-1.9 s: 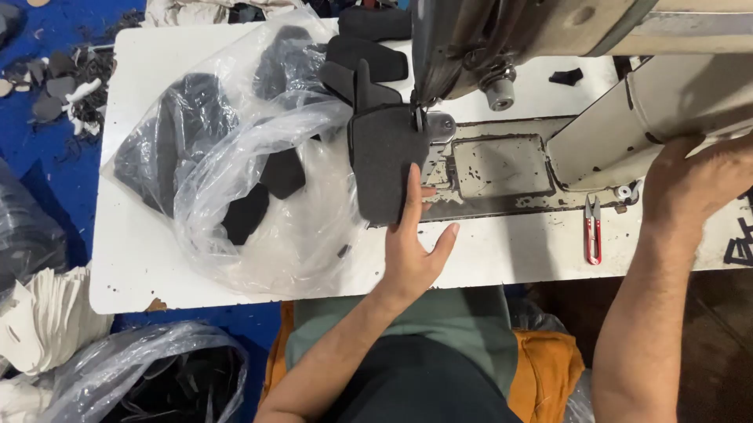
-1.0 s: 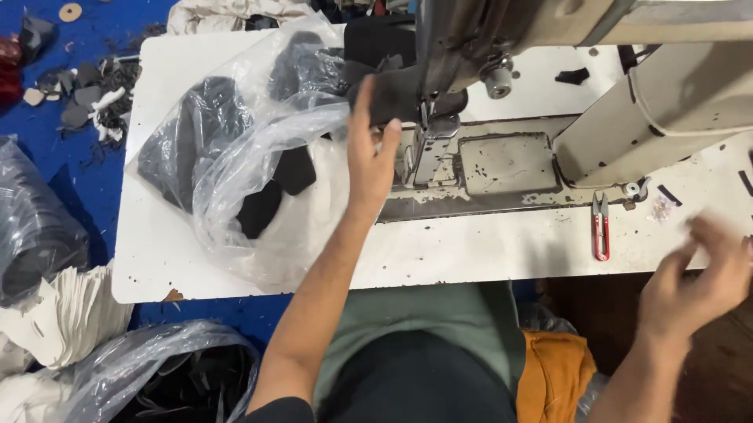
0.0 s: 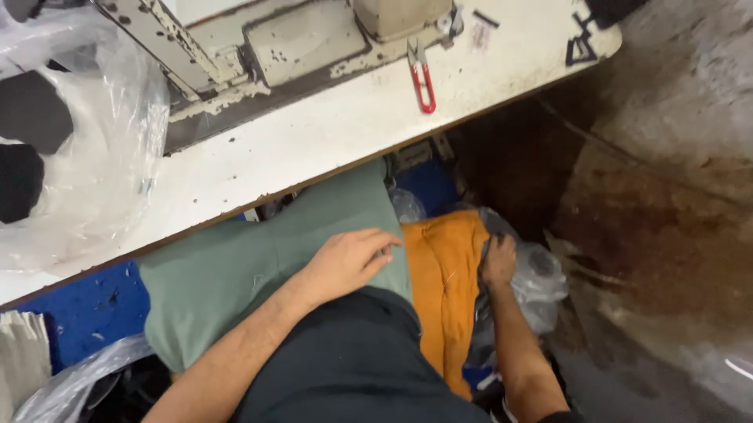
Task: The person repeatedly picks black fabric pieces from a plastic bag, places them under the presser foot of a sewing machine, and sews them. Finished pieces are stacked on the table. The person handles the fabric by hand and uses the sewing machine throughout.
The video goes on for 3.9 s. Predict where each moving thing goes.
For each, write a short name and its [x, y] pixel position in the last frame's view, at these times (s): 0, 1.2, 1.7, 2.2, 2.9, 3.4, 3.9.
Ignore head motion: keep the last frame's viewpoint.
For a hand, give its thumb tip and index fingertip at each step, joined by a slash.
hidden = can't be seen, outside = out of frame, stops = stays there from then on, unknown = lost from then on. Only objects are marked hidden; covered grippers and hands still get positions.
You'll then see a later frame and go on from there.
translucent white plastic bag: [532, 288] [497, 282] [494, 289] [497, 300] [502, 357] [433, 345] [423, 327]
left hand: [386, 260]/[397, 245] [471, 255]/[478, 258] [480, 289]/[481, 251] [493, 309]/[502, 282] outside/[512, 407] unknown
right hand: [491, 252]/[495, 231] [484, 314]/[482, 311] [486, 327]/[485, 322] [510, 318]/[510, 329] [477, 257]/[480, 265] [441, 308]/[445, 309] [471, 320]/[473, 317]

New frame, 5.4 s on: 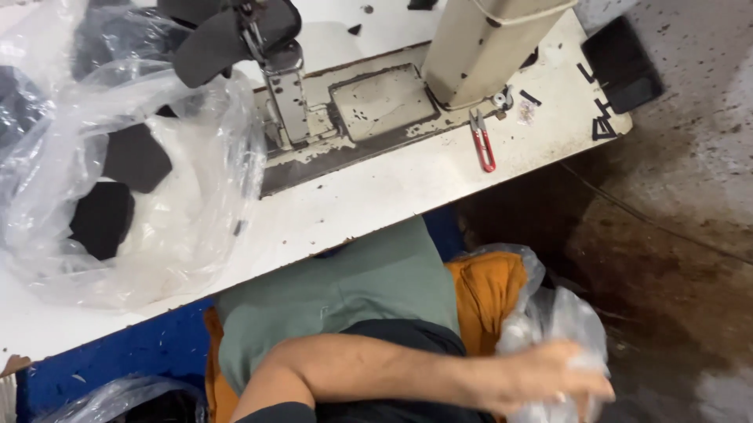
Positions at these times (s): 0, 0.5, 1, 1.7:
translucent white plastic bag: [553, 347] [550, 346] [523, 347] [486, 342]
left hand: [588, 394]/[588, 385] [575, 419]/[602, 392] [568, 336]/[551, 339] [427, 302]/[441, 309]

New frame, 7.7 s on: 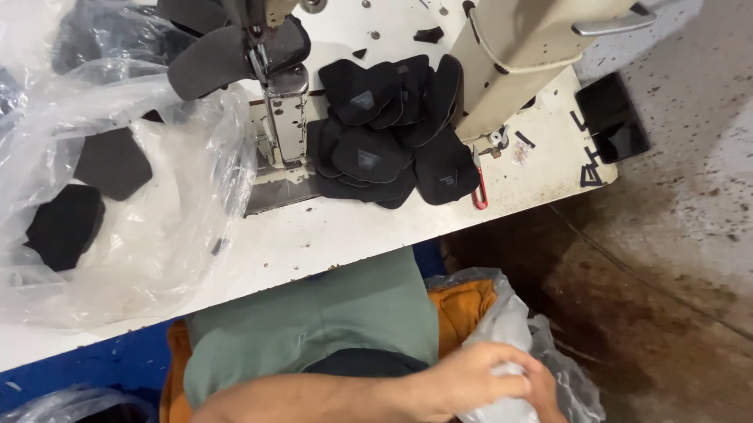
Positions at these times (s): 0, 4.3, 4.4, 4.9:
translucent white plastic bag: [518, 364] [539, 368] [537, 355] [496, 361]
left hand: [528, 387]/[541, 377] outside outside [470, 339]/[483, 335]
right hand: [495, 422]/[509, 401] [463, 366]/[481, 346] [461, 358]/[480, 340] [490, 365]/[513, 349]

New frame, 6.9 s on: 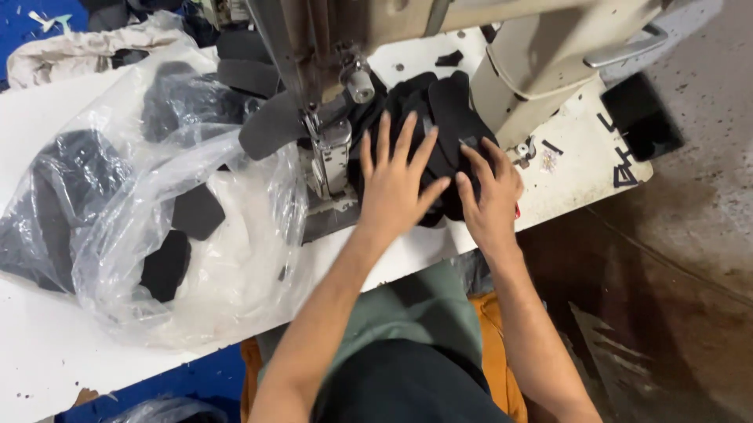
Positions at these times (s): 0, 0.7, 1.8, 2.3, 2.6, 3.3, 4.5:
bunch of black fabric pieces: [433, 135] [447, 140] [448, 152] stops
dark grey fabric piece: [198, 211] [198, 211] [192, 265] [181, 272] [241, 273] [327, 248] [314, 235]
left hand: [447, 182]/[435, 131] [208, 268]/[182, 253] [184, 271]/[188, 258] [146, 264]/[143, 257] [217, 279]/[212, 279] [324, 270]/[315, 252] [324, 268]/[320, 240]
right hand: [459, 175]/[467, 146] [443, 155]/[464, 104] [366, 243]/[359, 229] [367, 245]/[363, 237] [366, 241]/[362, 235] [362, 247]/[350, 244] [352, 240]/[343, 234]

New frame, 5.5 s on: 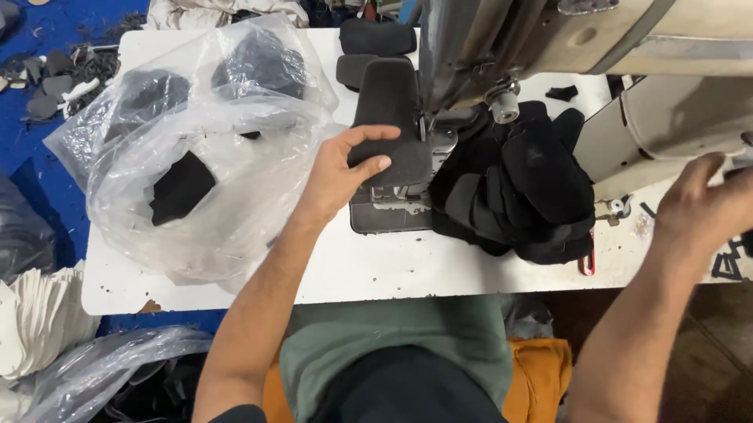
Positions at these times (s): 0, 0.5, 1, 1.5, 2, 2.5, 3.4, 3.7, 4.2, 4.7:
dark grey fabric piece: [391, 123] [392, 118] [371, 105] [369, 150] [363, 129] [373, 162] [385, 146] [373, 126] [407, 105] [407, 105]
left hand: [389, 167]/[396, 139] [393, 156]/[400, 122] [391, 143]/[387, 108] [398, 183]/[390, 148] [402, 153]/[388, 118] [424, 218]/[389, 162] [452, 214]/[417, 159] [408, 181]/[389, 137] [247, 184]/[233, 168] [213, 173]/[187, 159]
right hand: [704, 154]/[733, 115] [699, 158]/[736, 130] [704, 168]/[724, 137] [693, 162]/[733, 139] [703, 164]/[731, 141] [694, 163]/[749, 151] [706, 174]/[742, 144] [676, 171]/[750, 138] [532, 181]/[540, 171] unknown

